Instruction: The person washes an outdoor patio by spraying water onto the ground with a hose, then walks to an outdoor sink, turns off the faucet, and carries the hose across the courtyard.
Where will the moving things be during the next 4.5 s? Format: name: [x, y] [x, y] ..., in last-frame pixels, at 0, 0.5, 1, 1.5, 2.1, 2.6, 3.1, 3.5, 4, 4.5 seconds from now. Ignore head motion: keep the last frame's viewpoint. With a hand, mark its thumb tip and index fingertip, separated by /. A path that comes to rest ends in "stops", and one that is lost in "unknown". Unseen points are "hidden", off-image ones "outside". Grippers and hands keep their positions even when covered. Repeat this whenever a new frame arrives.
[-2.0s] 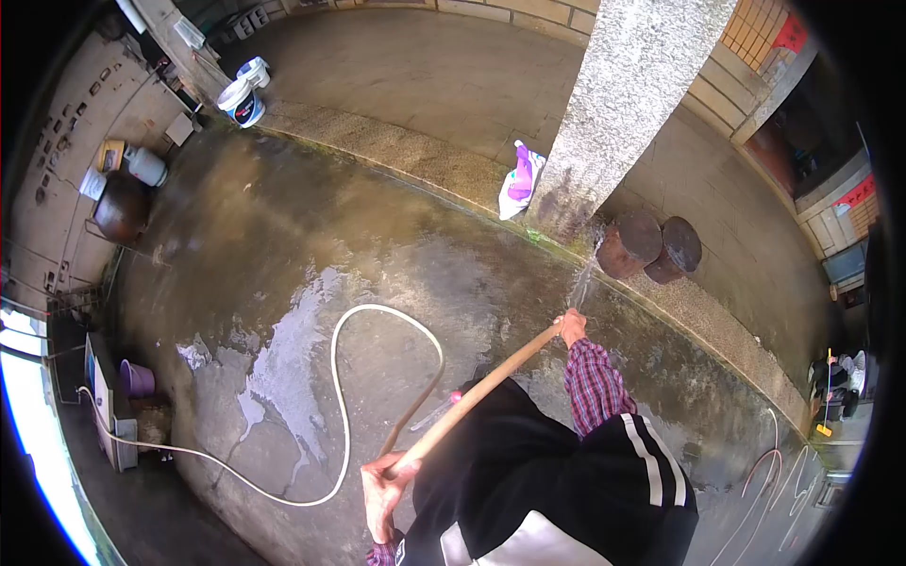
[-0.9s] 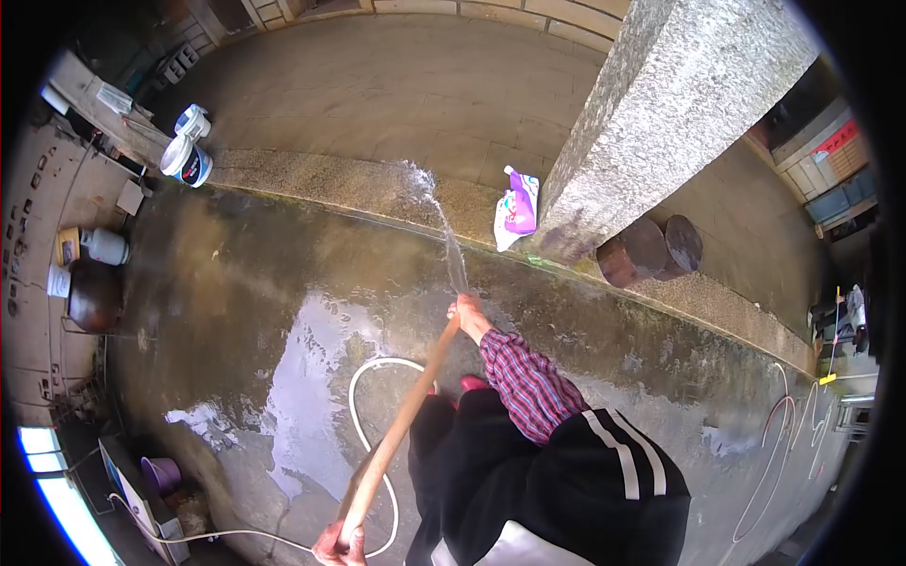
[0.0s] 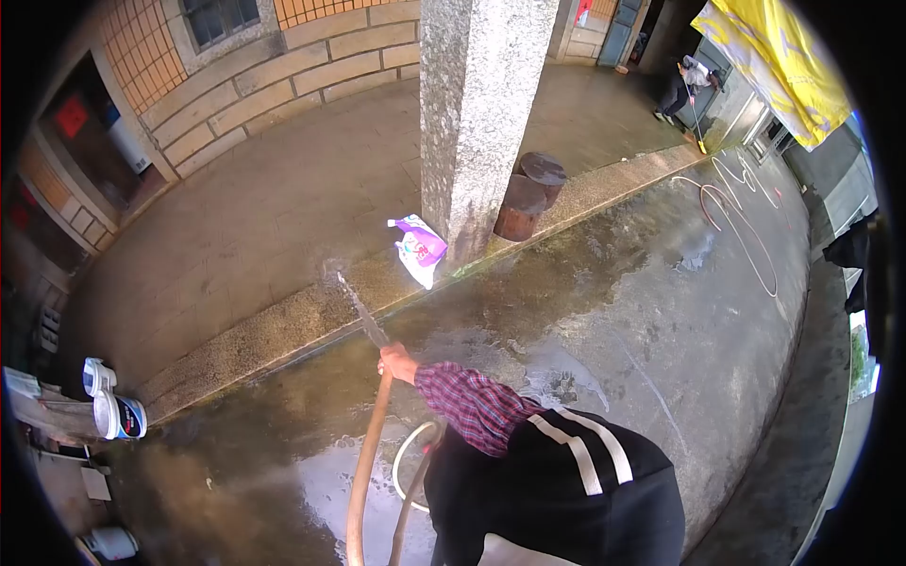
long beige garden hose: [364, 467] [361, 479] [311, 450] [277, 440] [282, 392] [295, 375] [314, 392] [370, 444] [390, 437] [362, 503]
left hand: [366, 557]/[357, 562] outside [303, 539]/[294, 540] [286, 516]/[274, 529] [272, 487]/[264, 491] [279, 461]/[272, 466] [308, 487]/[300, 489] [374, 541]/[365, 543] [375, 519]/[369, 516] [426, 503]/[423, 482]
right hand: [379, 348]/[382, 353] [361, 336]/[364, 341] [303, 329]/[307, 332] [246, 351]/[252, 349] [296, 272]/[298, 272] [324, 255]/[325, 256] [335, 264]/[337, 264] [370, 307]/[373, 307] [351, 330]/[357, 331] [316, 335]/[321, 336]

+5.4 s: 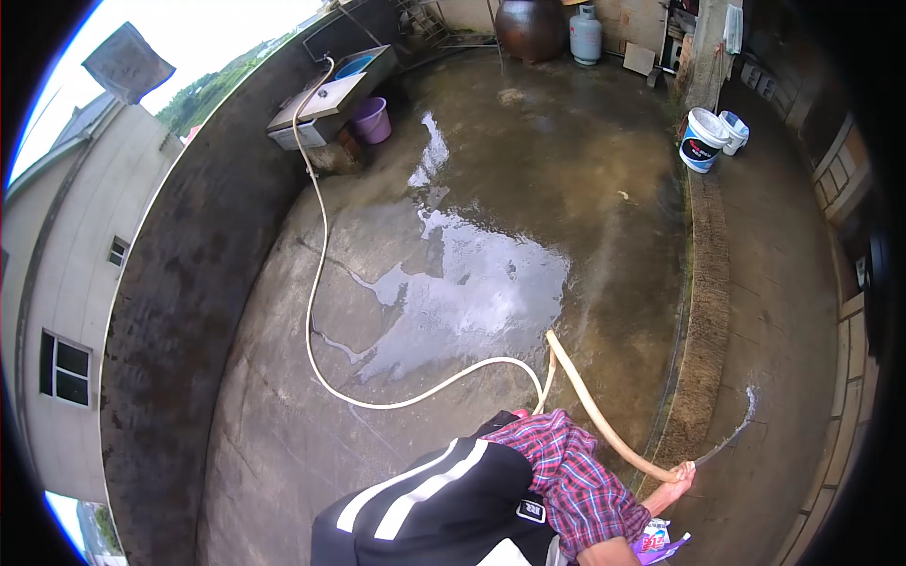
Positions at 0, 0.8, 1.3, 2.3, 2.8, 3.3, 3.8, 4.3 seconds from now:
long beige garden hose: [595, 413] [590, 444] [573, 385] [560, 414] [543, 450] [538, 472] [491, 525] [419, 520]
left hand: [652, 565]/[666, 559] [507, 388]/[505, 383] [471, 332]/[450, 345] [505, 356]/[482, 362] [530, 389]/[506, 387] [541, 416]/[520, 410] [494, 490]/[477, 487] [335, 480]/[320, 491]
right hand: [699, 455]/[693, 461] [701, 441]/[696, 444] [686, 346]/[683, 352] [656, 419]/[655, 424] [618, 485]/[618, 489] [585, 521]/[584, 522] [568, 528]/[567, 532] [526, 456]/[523, 462]

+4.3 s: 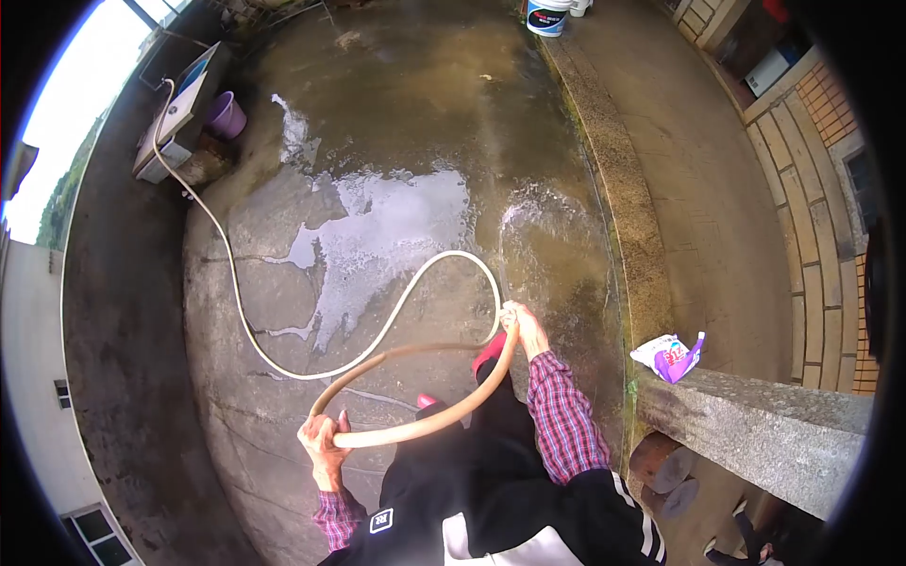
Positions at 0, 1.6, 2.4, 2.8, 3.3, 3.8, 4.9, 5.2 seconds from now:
long beige garden hose: [450, 415] [285, 398] [232, 442] [197, 465] [187, 465] [182, 436] [194, 455] [192, 481]
left hand: [341, 415]/[332, 435] [207, 434]/[206, 451] [187, 469]/[190, 482] [173, 500]/[180, 512] [171, 503]/[178, 515] [153, 457]/[158, 472] [165, 474]/[169, 488] [174, 493]/[177, 506]
right hand: [511, 303]/[511, 309] [320, 291]/[322, 295] [240, 340]/[241, 345] [187, 380]/[189, 383] [174, 382]/[176, 387] [191, 339]/[192, 342] [200, 369]/[200, 373] [189, 403]/[190, 409]

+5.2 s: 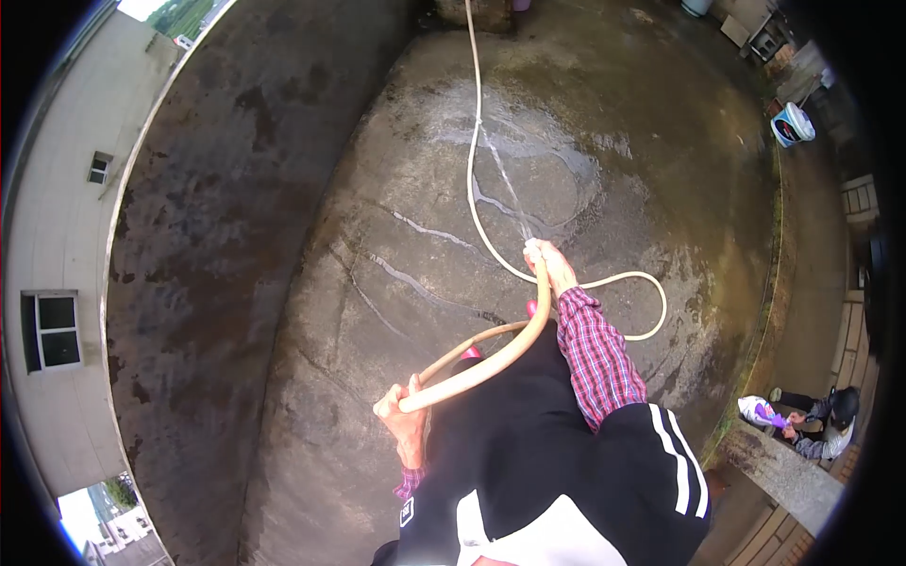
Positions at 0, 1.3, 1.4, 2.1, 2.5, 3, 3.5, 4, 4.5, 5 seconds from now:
long beige garden hose: [493, 365] [554, 431] [551, 431] [498, 446] [461, 488] [439, 487] [519, 489] [526, 510] [522, 554] outside
left hand: [414, 379]/[406, 405] [475, 439]/[456, 445] [465, 440]/[448, 454] [412, 481]/[410, 496] [378, 505]/[378, 517] [376, 528]/[381, 536] [436, 517]/[432, 527] [448, 541]/[442, 553] outside outside
right hand: [539, 241]/[536, 249] [648, 322]/[645, 326] [638, 325]/[634, 328] [579, 342]/[577, 348] [518, 379]/[514, 383] [484, 371]/[479, 380] [618, 405]/[615, 408] [610, 431]/[608, 437] [602, 464]/[600, 467] [584, 486]/[581, 489]

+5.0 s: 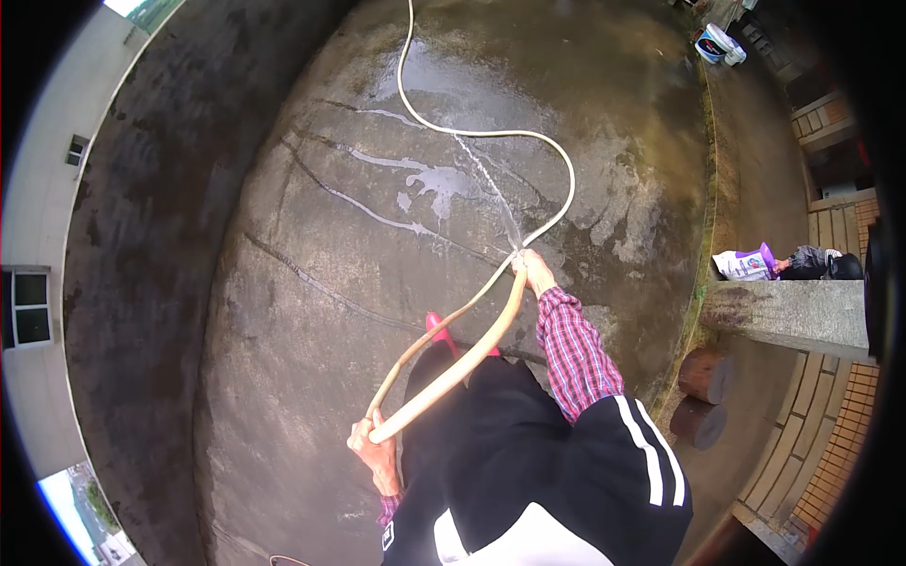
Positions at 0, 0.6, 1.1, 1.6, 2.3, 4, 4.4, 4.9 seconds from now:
long beige garden hose: [467, 362] [521, 412] [519, 424] [510, 473] [559, 490] [593, 489] [608, 490] [595, 510]
left hand: [377, 414]/[377, 435] [441, 463]/[442, 483] [448, 478]/[451, 495] [439, 513]/[439, 528] [477, 521]/[470, 535] [578, 512]/[565, 526] [569, 515]/[556, 532] [573, 527]/[563, 538]
right hand: [522, 253]/[518, 257] [528, 284]/[528, 291] [528, 297]/[526, 304] [562, 348]/[558, 353] [635, 389]/[635, 390] [638, 444]/[637, 447] [662, 428]/[661, 433] [647, 455]/[647, 458]

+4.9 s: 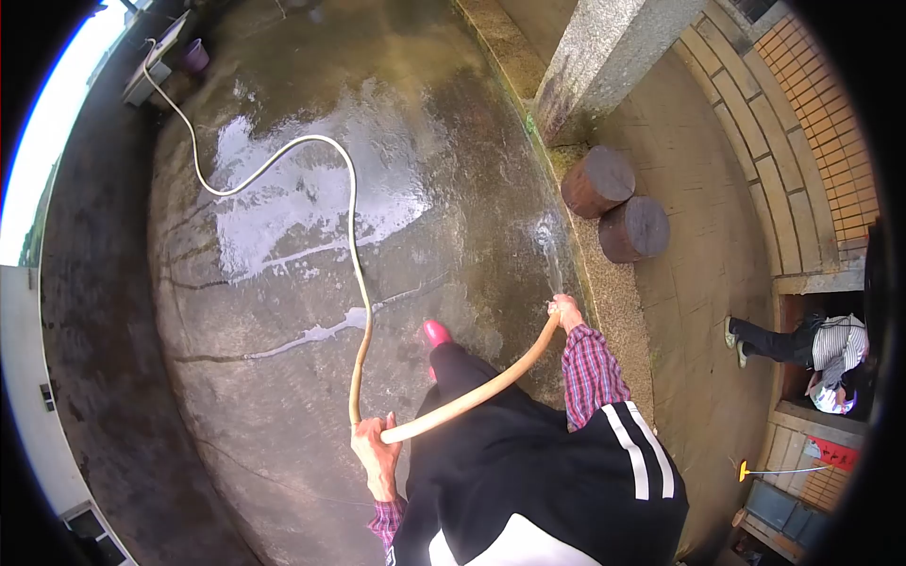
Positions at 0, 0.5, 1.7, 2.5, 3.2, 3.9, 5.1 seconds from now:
long beige garden hose: [486, 391] [474, 284] [421, 76] outside outside outside outside
left hand: [392, 418]/[384, 437] [379, 333]/[373, 357] [340, 80]/[327, 87] outside outside outside outside
right hand: [554, 294]/[557, 298] [526, 183]/[527, 186] [469, 48]/[473, 47] outside outside outside outside

